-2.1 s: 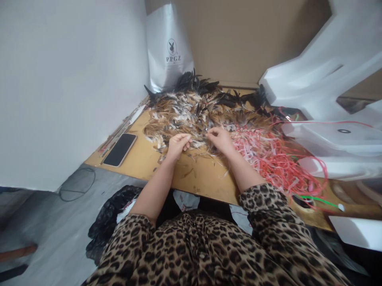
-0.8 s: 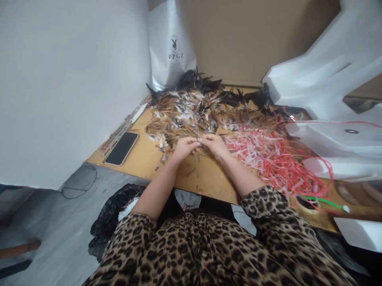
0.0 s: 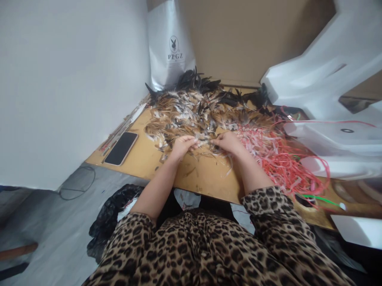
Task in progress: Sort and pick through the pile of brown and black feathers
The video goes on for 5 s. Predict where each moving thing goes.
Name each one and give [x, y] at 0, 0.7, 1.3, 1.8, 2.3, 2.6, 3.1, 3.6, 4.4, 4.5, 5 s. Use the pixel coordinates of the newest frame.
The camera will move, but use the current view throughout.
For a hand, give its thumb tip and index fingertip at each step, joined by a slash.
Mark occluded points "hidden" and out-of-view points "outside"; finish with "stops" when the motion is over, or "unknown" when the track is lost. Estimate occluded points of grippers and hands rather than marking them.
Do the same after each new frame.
left hand: [197, 140]/[197, 141] [202, 144]/[201, 144] [197, 141]/[198, 141] [199, 142]/[200, 142] [201, 143]/[200, 143] [201, 142]/[199, 143] [198, 141]/[197, 142] [199, 142]/[199, 142] [200, 142]/[199, 143] [200, 143]/[199, 142] [202, 148]/[200, 146]
right hand: [211, 142]/[216, 145] [207, 138]/[207, 141] [200, 138]/[200, 141] [200, 138]/[203, 141] [200, 139]/[203, 142] [206, 135]/[207, 138] [220, 141]/[219, 141] [213, 131]/[216, 134] [202, 135]/[203, 137] [202, 135]/[202, 138] [211, 130]/[212, 132]

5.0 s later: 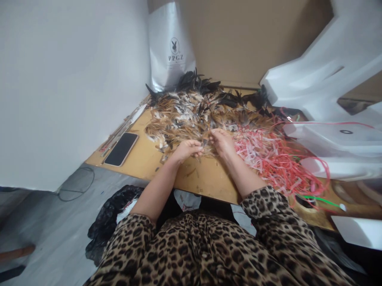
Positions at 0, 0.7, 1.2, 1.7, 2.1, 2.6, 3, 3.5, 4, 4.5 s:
left hand: [203, 148]/[201, 146] [197, 142]/[196, 141] [200, 146]/[200, 145] [198, 143]/[198, 142] [198, 141]/[196, 140] [199, 143]/[199, 142] [200, 143]/[199, 142] [201, 144]/[200, 144] [198, 140]/[196, 141] [197, 140]/[196, 141]
right hand: [211, 131]/[212, 133] [213, 131]/[214, 133] [211, 133]/[212, 134] [211, 131]/[211, 132] [198, 142]/[200, 143] [200, 139]/[202, 141] [201, 139]/[203, 141] [202, 138]/[204, 139] [212, 144]/[211, 144] [206, 143]/[206, 144]

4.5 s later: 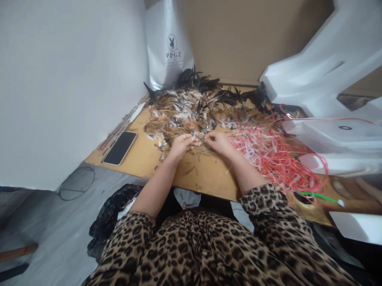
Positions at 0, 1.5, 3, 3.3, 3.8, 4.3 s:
right hand: [205, 141]/[205, 142] [200, 137]/[203, 140] [203, 147]/[203, 149] [207, 133]/[209, 135] [204, 134]/[206, 136] [199, 138]/[201, 139]

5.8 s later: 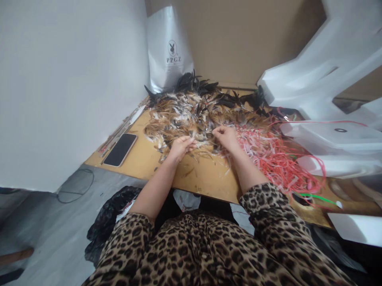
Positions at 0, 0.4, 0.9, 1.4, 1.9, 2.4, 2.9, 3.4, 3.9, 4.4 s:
bunch of brown feathers: [191, 135] [190, 133] [189, 132] [186, 130] [189, 132] [181, 128] [189, 132] [193, 136] [191, 134] [188, 133]
left hand: [195, 139]/[194, 141] [192, 137]/[191, 138] [191, 137]/[190, 138] [187, 135]/[187, 135] [193, 137]/[191, 138] [180, 133]/[180, 131] [190, 137]/[191, 136] [197, 141]/[196, 142] [194, 139]/[194, 141] [189, 136]/[189, 137]
right hand: [213, 132]/[213, 133] [205, 138]/[205, 139] [203, 134]/[204, 135] [200, 136]/[204, 137] [197, 143]/[200, 143] [199, 140]/[200, 138] [198, 135]/[200, 138] [199, 137]/[200, 139] [201, 135]/[201, 136] [202, 139]/[201, 140]

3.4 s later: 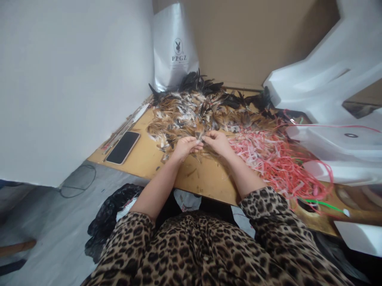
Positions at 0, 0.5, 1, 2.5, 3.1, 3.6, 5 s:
bunch of brown feathers: [196, 136] [195, 134] [192, 133] [188, 131] [195, 137] [197, 139] [192, 132]
left hand: [201, 142]/[199, 142] [198, 139]/[197, 141] [193, 136]/[193, 137] [190, 135]/[189, 135] [197, 140]/[197, 141] [201, 145]/[200, 144] [194, 138]/[194, 138]
right hand: [202, 138]/[204, 140] [205, 135]/[205, 137] [206, 140]/[205, 140] [211, 135]/[206, 133] [208, 137]/[204, 135] [207, 138]/[203, 136] [217, 126]/[218, 127]

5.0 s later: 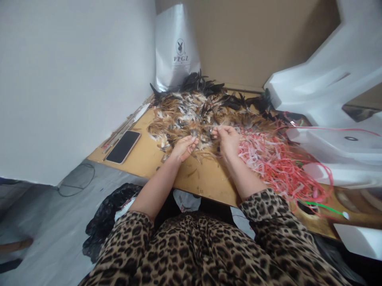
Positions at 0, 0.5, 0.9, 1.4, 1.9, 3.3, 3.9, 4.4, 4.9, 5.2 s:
right hand: [219, 126]/[219, 128] [199, 142]/[197, 142] [198, 144]/[196, 143] [199, 141]/[201, 142] [199, 141]/[200, 141] [201, 137]/[201, 139] [201, 138]/[201, 139] [198, 144]/[199, 139] [207, 142]/[207, 143] [212, 154]/[212, 155]

